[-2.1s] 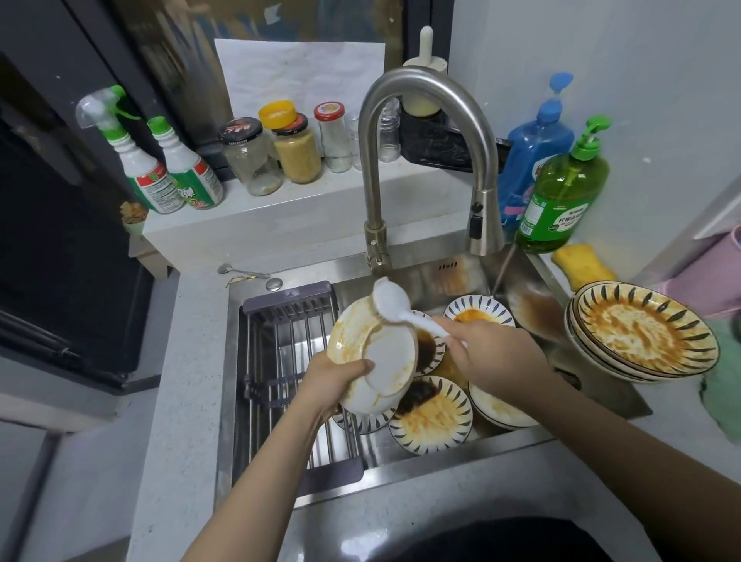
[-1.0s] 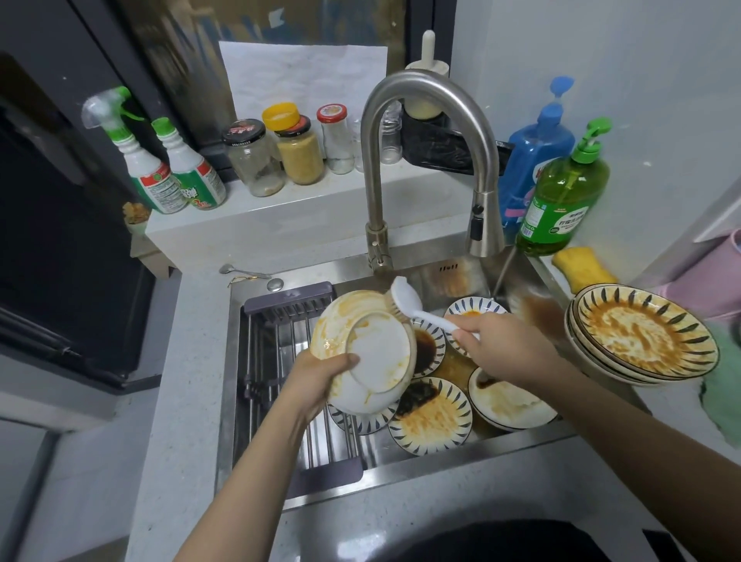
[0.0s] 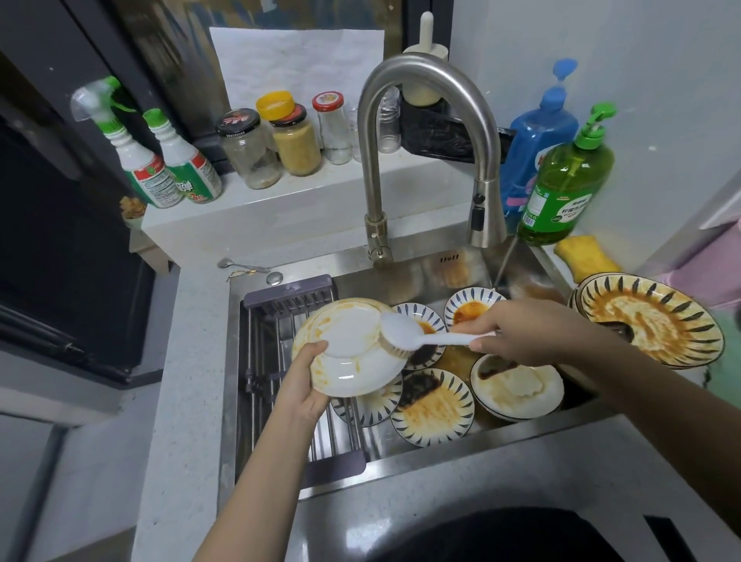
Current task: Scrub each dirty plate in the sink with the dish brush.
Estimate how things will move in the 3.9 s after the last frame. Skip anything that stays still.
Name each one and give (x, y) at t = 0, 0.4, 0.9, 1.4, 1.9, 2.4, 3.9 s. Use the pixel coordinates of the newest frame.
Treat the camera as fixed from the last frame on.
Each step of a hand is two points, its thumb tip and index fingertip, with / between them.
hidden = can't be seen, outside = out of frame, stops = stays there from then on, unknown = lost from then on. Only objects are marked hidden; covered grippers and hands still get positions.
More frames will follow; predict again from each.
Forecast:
white dish brush: (419, 337) (418, 318) (400, 330) (402, 342) (431, 317) (428, 336) (714, 260)
blue-striped plate: (351, 346) (350, 323) (349, 325) (351, 323) (356, 323) (366, 339) (596, 296)
left hand: (332, 342)/(339, 331) (353, 320)/(352, 313) (352, 320)/(352, 314) (344, 322)/(347, 316) (342, 327)/(348, 319) (363, 345)/(364, 332) (608, 335)/(607, 319)
right hand: (466, 332)/(442, 323) (453, 332)/(434, 310) (451, 351)/(426, 320) (460, 382)/(440, 348) (474, 335)/(454, 310) (466, 339)/(446, 319) outside/(730, 282)

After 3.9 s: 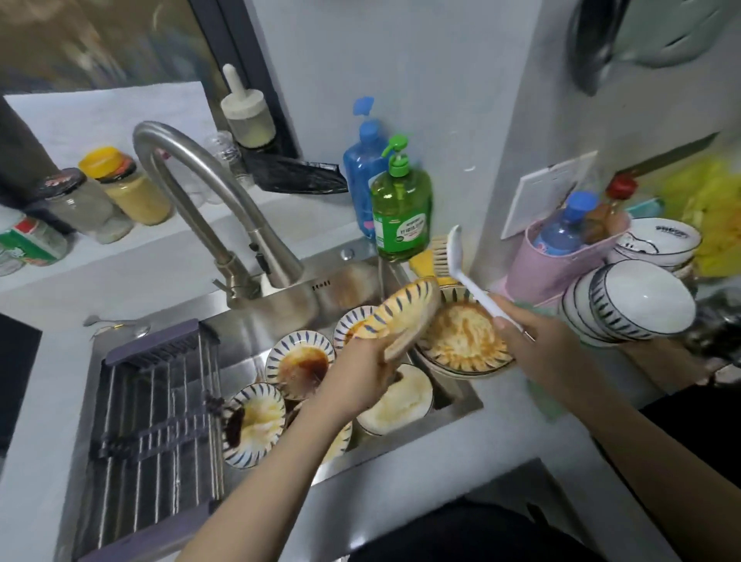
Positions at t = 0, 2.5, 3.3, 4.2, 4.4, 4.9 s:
white dish brush: (465, 278) (376, 333) (373, 332) (339, 362) (320, 369) (294, 387)
blue-striped plate: (401, 316) (472, 321) stops
blue-striped plate: (357, 328) (364, 334) (358, 336) (303, 371) (284, 381) (260, 379)
left hand: (393, 357)/(399, 341) (361, 359)/(361, 371) (351, 362)/(354, 365) (272, 349)/(269, 361) (256, 348)/(247, 352) (199, 382)/(228, 387)
right hand: (494, 319)/(482, 295) (384, 354)/(387, 339) (381, 354)/(384, 340) (357, 378)/(350, 367) (340, 380)/(334, 368) (334, 372)/(309, 374)

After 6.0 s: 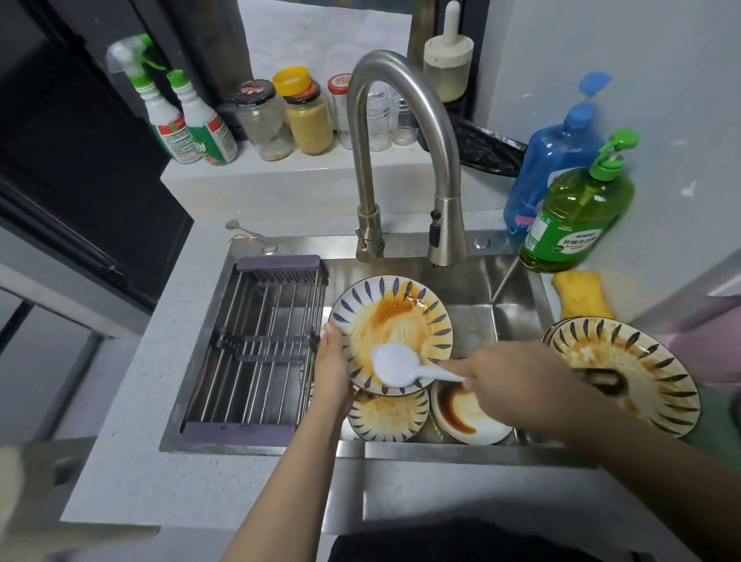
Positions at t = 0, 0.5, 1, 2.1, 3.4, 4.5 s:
white dish brush: (417, 370) (450, 346) (419, 341) (435, 325) (395, 332) (427, 311)
blue-striped plate: (390, 334) (396, 337) (411, 348) (391, 335) (410, 324) (407, 342)
left hand: (330, 317)/(342, 320) (340, 319)/(344, 315) (350, 317)/(371, 328) (340, 306)/(364, 317) (347, 300)/(371, 314) (347, 302)/(373, 324)
right hand: (468, 362)/(435, 354) (498, 341)/(472, 344) (476, 341)/(437, 328) (483, 337)/(452, 325) (438, 338)/(409, 326) (469, 317)/(433, 302)

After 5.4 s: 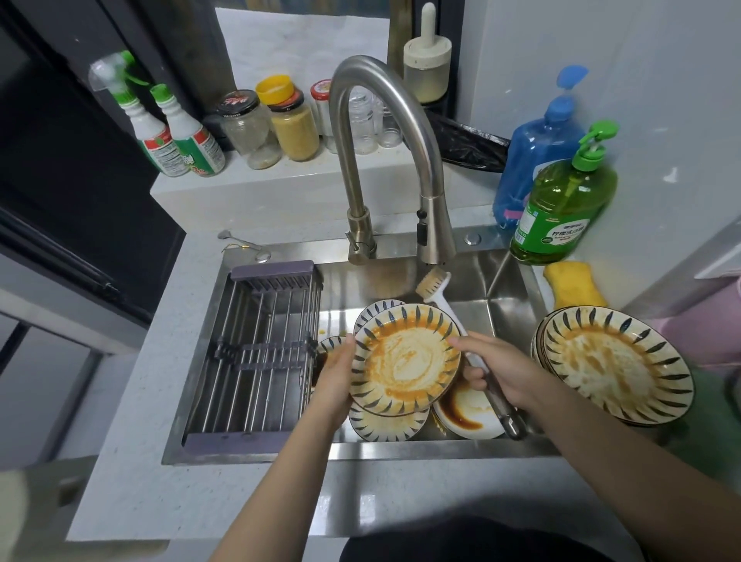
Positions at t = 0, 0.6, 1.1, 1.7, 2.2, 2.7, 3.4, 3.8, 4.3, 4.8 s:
white dish brush: (452, 319) (453, 313) (419, 304) (414, 297) (398, 321) (401, 307) (428, 310) (413, 355) (399, 358) (416, 341)
blue-striped plate: (405, 359) (408, 336) (384, 347) (383, 346) (377, 347) (371, 349) (363, 343) (344, 339) (341, 338) (348, 331)
left hand: (354, 332)/(367, 340) (402, 367)/(399, 354) (392, 357)/(383, 339) (392, 357)/(385, 344) (380, 362)/(378, 344) (369, 362)/(366, 342) (354, 348)/(354, 333) (336, 337)/(342, 326) (333, 323)/(340, 326) (358, 337)/(360, 332)
right hand: (445, 344)/(439, 343) (440, 320)/(439, 314) (458, 321)/(434, 299) (458, 315)/(430, 291) (448, 334)/(423, 310) (444, 323)/(424, 311) (461, 325)/(444, 311) (451, 367)/(431, 346) (440, 371)/(421, 339) (449, 361)/(431, 329)

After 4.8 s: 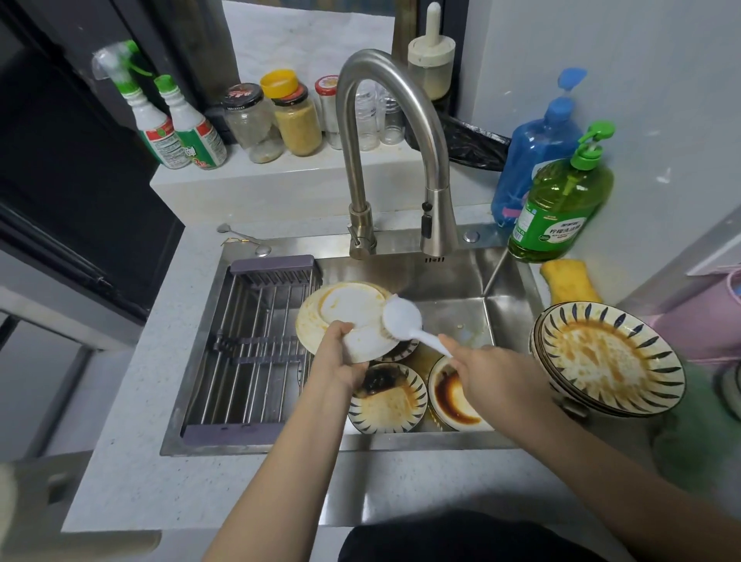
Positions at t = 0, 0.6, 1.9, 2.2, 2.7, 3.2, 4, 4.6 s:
white dish brush: (418, 331) (420, 310) (411, 308) (416, 311) (414, 319) (507, 312) (679, 344) (682, 349)
blue-striped plate: (350, 322) (349, 307) (354, 314) (365, 323) (385, 331) (434, 327) (589, 340) (603, 351)
left hand: (360, 329)/(362, 323) (367, 310)/(369, 309) (356, 324)/(358, 315) (367, 337)/(361, 319) (383, 344)/(383, 323) (435, 351)/(430, 335) (549, 362)/(603, 355) (611, 395)/(628, 369)
right hand: (451, 351)/(433, 320) (461, 336)/(437, 301) (459, 323)/(441, 298) (451, 319)/(433, 302) (456, 329)/(433, 314) (546, 343)/(530, 322) (698, 389)/(693, 364) (703, 396)/(699, 370)

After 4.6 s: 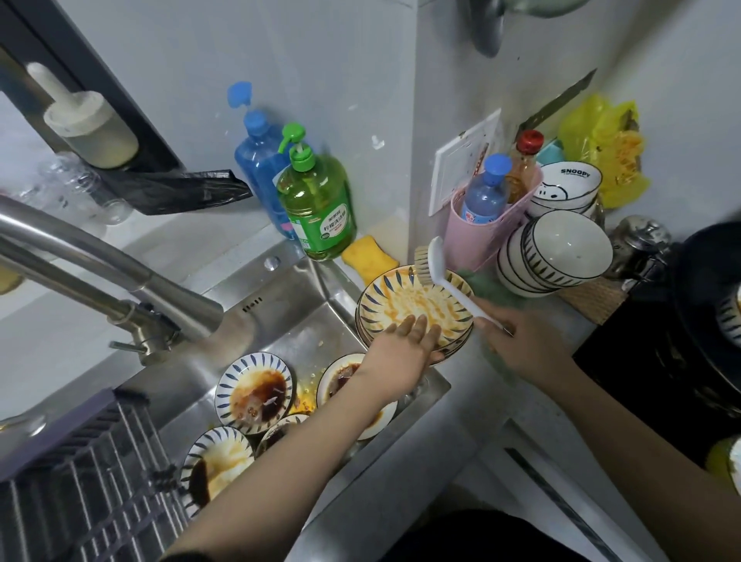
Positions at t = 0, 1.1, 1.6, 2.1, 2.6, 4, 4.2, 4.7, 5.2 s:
white dish brush: (449, 285) (425, 301) (433, 296) (346, 322) (330, 352) (296, 363) (272, 387) (243, 418) (230, 419)
blue-striped plate: (415, 309) (418, 309) (426, 303) (434, 301) stops
white plate with dark rim: (351, 392) (351, 392) (351, 392) (351, 392) (349, 393) (270, 393) (233, 427) (196, 460) (198, 455)
left hand: (433, 347)/(435, 315) (391, 335)/(367, 295) (404, 325)/(372, 298) (336, 343)/(321, 333) (316, 379)/(319, 382) (227, 402)/(225, 405) (200, 421)/(190, 422) (165, 435)/(155, 435) (134, 449)/(146, 448)
right hand: (477, 315)/(468, 293) (443, 331)/(439, 305) (450, 325)/(446, 296) (370, 352)/(360, 326) (342, 371)/(343, 357) (317, 382)/(311, 365) (296, 401)/(290, 383) (275, 424)/(263, 407) (262, 423)/(247, 412)

